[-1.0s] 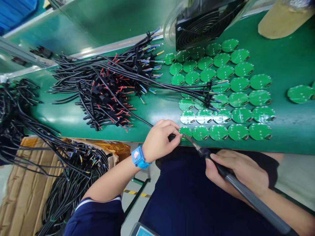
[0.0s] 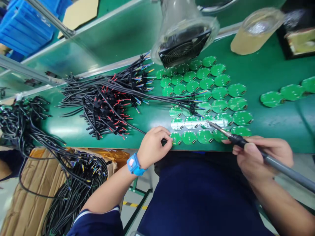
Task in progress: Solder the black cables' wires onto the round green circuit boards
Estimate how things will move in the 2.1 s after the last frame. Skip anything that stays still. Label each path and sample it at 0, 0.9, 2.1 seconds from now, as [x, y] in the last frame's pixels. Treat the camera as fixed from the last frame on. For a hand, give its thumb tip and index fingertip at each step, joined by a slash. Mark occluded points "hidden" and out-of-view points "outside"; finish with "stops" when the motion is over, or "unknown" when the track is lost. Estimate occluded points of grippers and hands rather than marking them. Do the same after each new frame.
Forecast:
soldering iron: [263, 156] [273, 169] [240, 193]
long black cable: hidden [155, 110] [148, 120]
left hand: [171, 140]/[171, 143] [190, 131]/[196, 129] [187, 143]/[185, 142]
right hand: [242, 144]/[243, 144] [243, 152]/[252, 154] [214, 169]/[218, 175]

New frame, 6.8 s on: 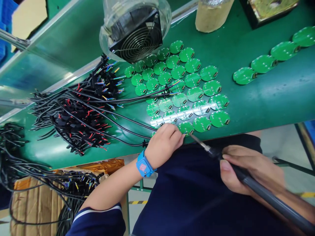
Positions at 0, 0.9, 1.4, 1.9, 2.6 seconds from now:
soldering iron: hidden [251, 179] [241, 179] [276, 164] hidden
long black cable: hidden hidden hidden [132, 102] [147, 114]
left hand: [184, 136]/[180, 138] [183, 133]/[182, 135] [183, 131]/[182, 134] [178, 113]/[175, 112] [192, 120]/[196, 116]

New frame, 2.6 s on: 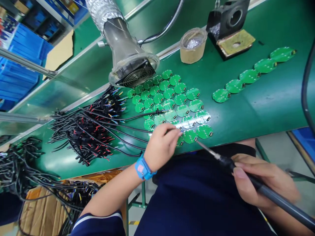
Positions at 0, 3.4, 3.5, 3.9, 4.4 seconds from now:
soldering iron: hidden [259, 169] [260, 168] [272, 178] [275, 180]
long black cable: [142, 130] [152, 136] stops
long black cable: [135, 117] [135, 117] [131, 119] [153, 130] [157, 133]
left hand: [178, 134]/[181, 130] [172, 119]/[170, 113] [164, 113]/[164, 109] [200, 136]/[199, 136] [204, 141]/[202, 138]

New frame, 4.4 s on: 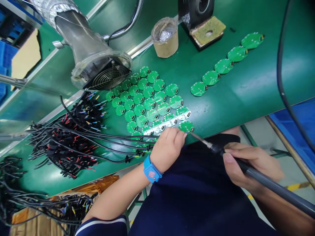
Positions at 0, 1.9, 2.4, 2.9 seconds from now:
soldering iron: [249, 170] [243, 164] [220, 146] [205, 132]
long black cable: [138, 136] [140, 136] [140, 136] [146, 140]
left hand: [186, 138]/[184, 136] [182, 131]/[183, 134] [183, 130]/[183, 135] [107, 148]/[116, 133]
right hand: [224, 153]/[228, 154] [215, 146]/[219, 145] unknown

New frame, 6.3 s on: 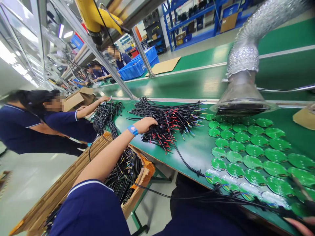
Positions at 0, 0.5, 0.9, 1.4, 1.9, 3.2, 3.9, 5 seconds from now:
soldering iron: hidden outside outside outside outside [301, 213] [303, 207] [299, 207]
bunch of short black cables: [154, 128] [153, 106] [228, 145] [226, 142] stops
short black cable: hidden hidden hidden hidden [182, 161] [187, 165] [187, 166] [188, 169]
left hand: [149, 126]/[157, 127] [156, 112]/[161, 103] [221, 151]/[232, 138] [234, 169]/[234, 167] [225, 175]/[226, 175] [216, 176]/[212, 178] [218, 176]/[215, 178] [216, 176]/[215, 179]

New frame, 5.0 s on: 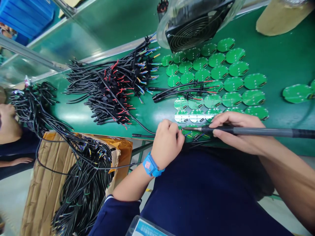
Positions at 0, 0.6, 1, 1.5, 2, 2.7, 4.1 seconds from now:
soldering iron: [246, 131] [291, 139] [296, 140] [301, 133] [281, 131] [276, 127] [274, 127]
short black cable: [152, 136] [148, 139] [155, 134] [167, 124] stops
short black cable: hidden hidden [188, 94] [158, 138] stops
left hand: [179, 131]/[179, 135] [179, 129]/[177, 132] [210, 93]/[206, 92] [197, 131]/[197, 130] [194, 131]/[192, 133] [194, 130]/[192, 131] [196, 130]/[193, 135]
right hand: [212, 131]/[211, 126] [265, 134]/[276, 125] [267, 127]/[274, 119] [258, 126]/[255, 119] [238, 130]/[233, 128] [242, 127]/[238, 124] [239, 128]/[234, 126]

